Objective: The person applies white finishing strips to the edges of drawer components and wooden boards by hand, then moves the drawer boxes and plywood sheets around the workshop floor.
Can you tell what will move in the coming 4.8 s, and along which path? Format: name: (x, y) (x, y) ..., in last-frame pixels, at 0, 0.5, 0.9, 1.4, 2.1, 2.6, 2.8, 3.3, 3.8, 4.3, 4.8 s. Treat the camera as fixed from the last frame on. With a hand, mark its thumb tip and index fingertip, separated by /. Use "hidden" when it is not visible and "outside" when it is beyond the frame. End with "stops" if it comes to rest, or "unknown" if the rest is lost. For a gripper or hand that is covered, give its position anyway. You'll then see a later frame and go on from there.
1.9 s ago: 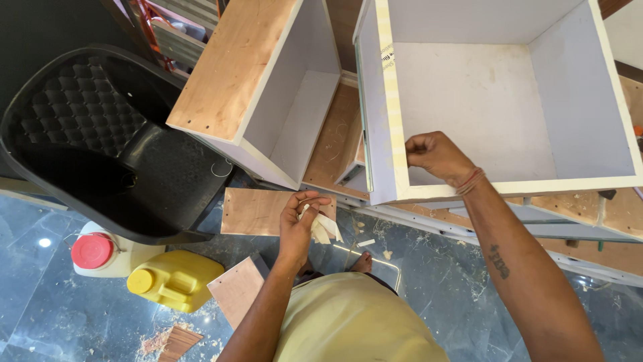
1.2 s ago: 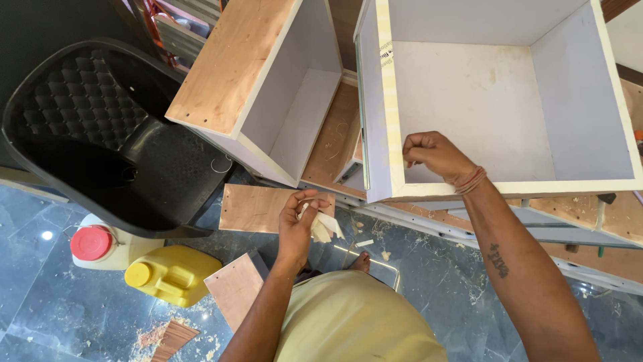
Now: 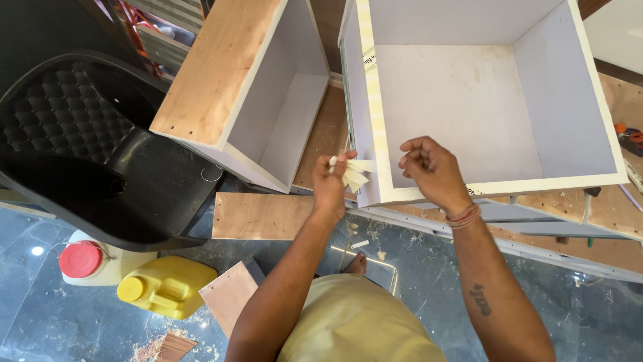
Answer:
crumpled wad of masking tape strips: (353, 173) (308, 204) (307, 213) (311, 213) (313, 215) (316, 214) (318, 214) (320, 211) (317, 180) (324, 189) (317, 194)
left hand: (346, 152)/(345, 158) (298, 185)/(293, 181) (301, 190)/(299, 190) (307, 191)/(310, 191) (302, 195)/(308, 202) (306, 194)/(311, 199) (308, 194)/(312, 198) (309, 190)/(316, 183) (335, 180)/(319, 149) (336, 194)/(343, 166) (334, 193)/(328, 191)
right hand: (407, 160)/(403, 151) (368, 160)/(379, 133) (371, 159)/(383, 138) (370, 157)/(384, 135) (379, 142)/(382, 132) (379, 147)/(376, 149) (373, 146)/(369, 147) (383, 132)/(384, 137) (341, 161)/(345, 158) (337, 193)/(351, 190) (366, 189)/(370, 170)

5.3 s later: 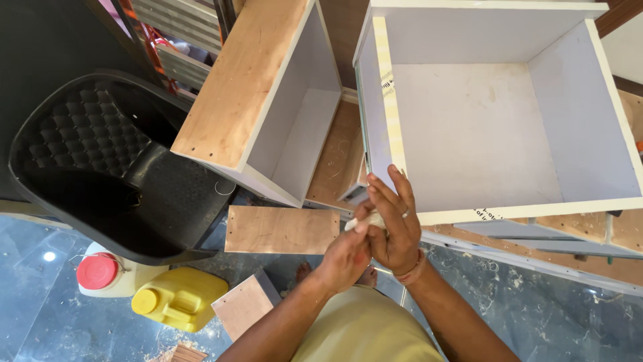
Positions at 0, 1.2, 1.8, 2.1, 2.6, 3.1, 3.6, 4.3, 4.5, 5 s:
crumpled wad of masking tape strips: (368, 221) (472, 203) (441, 194) (452, 186) (460, 200) (460, 207) (477, 196) (470, 197) (479, 197) (464, 186)
left hand: (361, 219)/(376, 197) (412, 166)/(383, 152) (387, 166)/(355, 144) (374, 152)/(364, 145) (373, 155)/(372, 153) (382, 142)/(374, 149) (437, 139)/(430, 140) (440, 199)/(437, 193) (374, 153)/(372, 149) (399, 161)/(365, 137)
right hand: (369, 223)/(371, 185) (448, 188)/(457, 201) (414, 190)/(430, 201) (424, 182)/(436, 188) (434, 191)/(441, 193) (435, 195)/(444, 203) (456, 190)/(467, 171) (465, 176)/(455, 190) (465, 171)/(459, 186) (445, 171)/(448, 182)

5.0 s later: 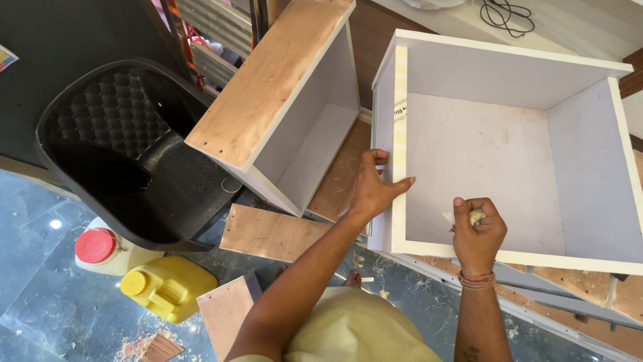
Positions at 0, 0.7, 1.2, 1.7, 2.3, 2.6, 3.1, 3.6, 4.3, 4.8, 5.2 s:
crumpled wad of masking tape strips: (474, 216) (474, 215) (473, 214) (471, 214) (479, 216) (510, 208) (461, 212) (461, 217) (461, 213) (457, 212) (456, 211)
left hand: (413, 183)/(383, 155) (413, 178)/(382, 154) (392, 167)/(373, 146) (380, 163)/(381, 162) (406, 149)/(400, 151) (475, 215)/(481, 211) (471, 191)/(467, 187) (415, 162)/(377, 127) (410, 155)/(380, 132) (409, 154)/(377, 128) (409, 153)/(375, 128)
right hand: (457, 198)/(459, 210) (456, 198)/(459, 207) (455, 197)/(459, 205) (454, 197)/(458, 204) (462, 198)/(463, 204) (519, 204)/(525, 191) (455, 209)/(447, 201) (464, 205)/(471, 183) (465, 203)/(469, 185) (461, 202)/(464, 184) (460, 201)/(463, 184)

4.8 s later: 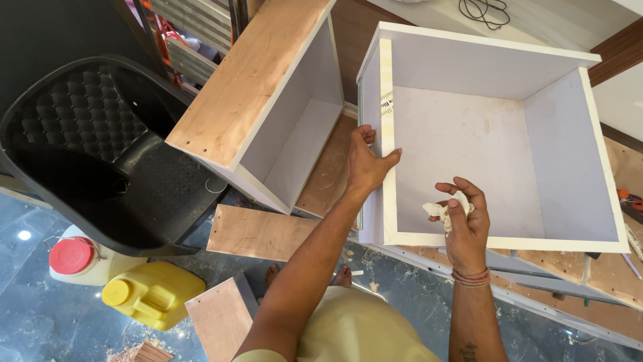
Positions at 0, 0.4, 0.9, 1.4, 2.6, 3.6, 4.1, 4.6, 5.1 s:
crumpled wad of masking tape strips: (449, 209) (448, 209) (451, 208) (450, 207) (453, 211) (452, 222) stops
left hand: (401, 152)/(367, 127) (400, 151)/(366, 127) (377, 141)/(374, 135) (375, 138)/(365, 132) (467, 193)/(461, 188) (405, 138)/(370, 103) (403, 134)/(370, 109) (375, 122)/(374, 116) (370, 93)/(360, 89)
right hand: (452, 199)/(455, 181) (452, 199)/(454, 181) (453, 198)/(456, 180) (453, 198)/(454, 180) (471, 205)/(457, 180) (455, 208)/(449, 220) (441, 206)/(439, 211) stops

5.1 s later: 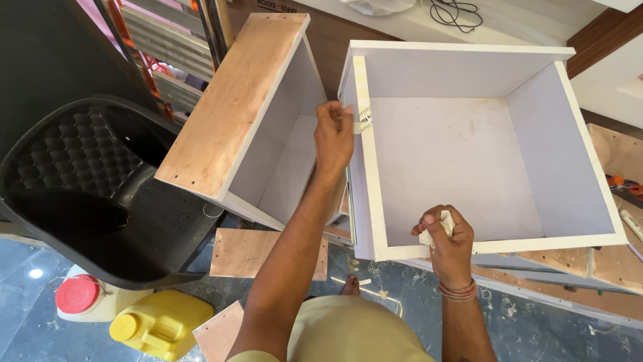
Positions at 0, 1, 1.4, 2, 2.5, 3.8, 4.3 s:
crumpled wad of masking tape strips: (438, 228) (476, 191) (388, 206) (399, 201) (394, 183) (394, 183) (350, 184)
left hand: (349, 110)/(339, 107) (440, 196)/(435, 202) (391, 195)/(387, 195) (415, 199)/(408, 194) (403, 176)/(405, 163) (406, 175)/(406, 164) (352, 173)/(346, 165)
right hand: (427, 215)/(426, 221) (516, 196)/(488, 180) (397, 248)/(407, 186) (401, 108)/(412, 81) (359, 92)/(379, 73) (379, 77)/(377, 79) (333, 102)/(335, 102)

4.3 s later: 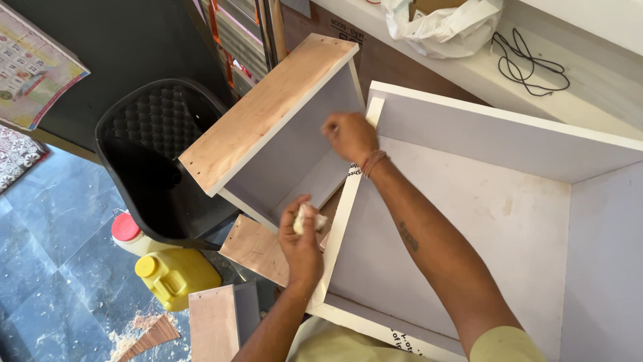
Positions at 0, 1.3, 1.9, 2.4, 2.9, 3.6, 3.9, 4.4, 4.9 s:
crumpled wad of masking tape strips: (306, 219) (347, 223) (347, 222) (297, 209) (320, 213) (358, 226) (361, 221) (363, 218) (351, 220)
left hand: (309, 209)/(310, 199) (353, 218)/(356, 212) (354, 217)/(355, 211) (271, 208)/(288, 192) (323, 206)/(327, 206) (360, 229)/(358, 222) (363, 226)/(360, 219) (367, 221)/(363, 216) (358, 219)/(355, 213)
right hand: (325, 131)/(327, 130) (355, 135)/(384, 120) (390, 124)/(388, 128) (324, 140)/(327, 140) (368, 157)/(368, 148) (366, 151)/(389, 135) (369, 146)/(392, 135) (385, 136)/(393, 129) (384, 133)/(393, 125)

